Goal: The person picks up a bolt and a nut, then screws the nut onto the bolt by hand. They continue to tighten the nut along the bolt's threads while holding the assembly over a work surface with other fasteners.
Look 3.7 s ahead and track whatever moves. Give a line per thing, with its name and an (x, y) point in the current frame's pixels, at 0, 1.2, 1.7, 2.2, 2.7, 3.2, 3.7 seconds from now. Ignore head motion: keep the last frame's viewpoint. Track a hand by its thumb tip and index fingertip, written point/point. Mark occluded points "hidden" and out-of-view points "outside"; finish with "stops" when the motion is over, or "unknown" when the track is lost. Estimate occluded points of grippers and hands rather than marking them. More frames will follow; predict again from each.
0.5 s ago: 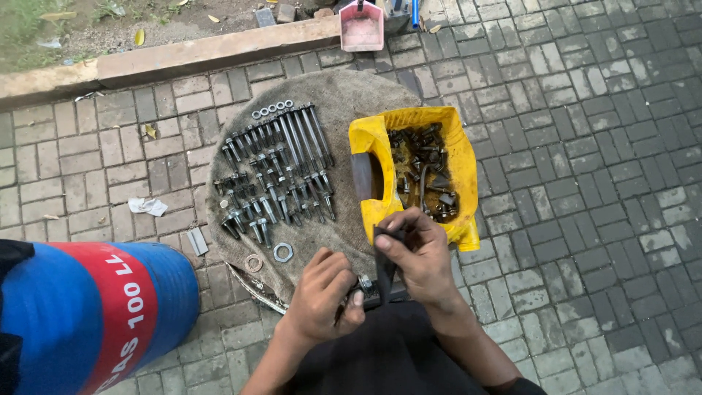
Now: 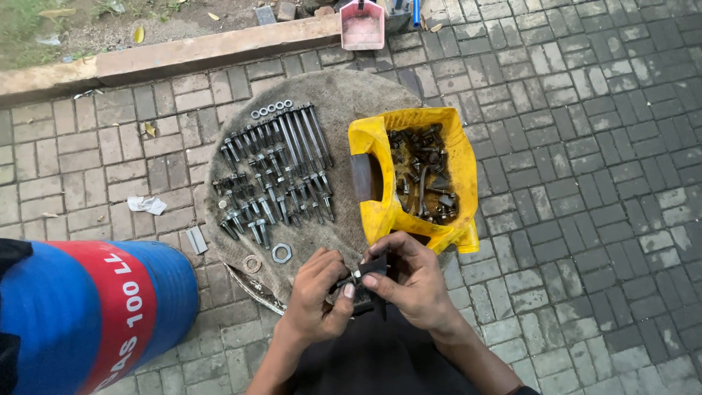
steel hex bolt: (350, 279) (352, 262) (353, 262) (346, 261) stops
left hand: (352, 286)/(344, 289) (351, 271)/(343, 275) (353, 267)/(342, 273) (345, 269)/(343, 263) (349, 271)/(345, 262) (346, 269)/(341, 262) (344, 267)/(343, 258)
right hand: (365, 278)/(374, 254) (356, 249)/(366, 243) (360, 245)/(369, 238) (377, 254)/(383, 241) (357, 260)/(362, 254) (375, 243)/(380, 238) (357, 255)/(363, 249)

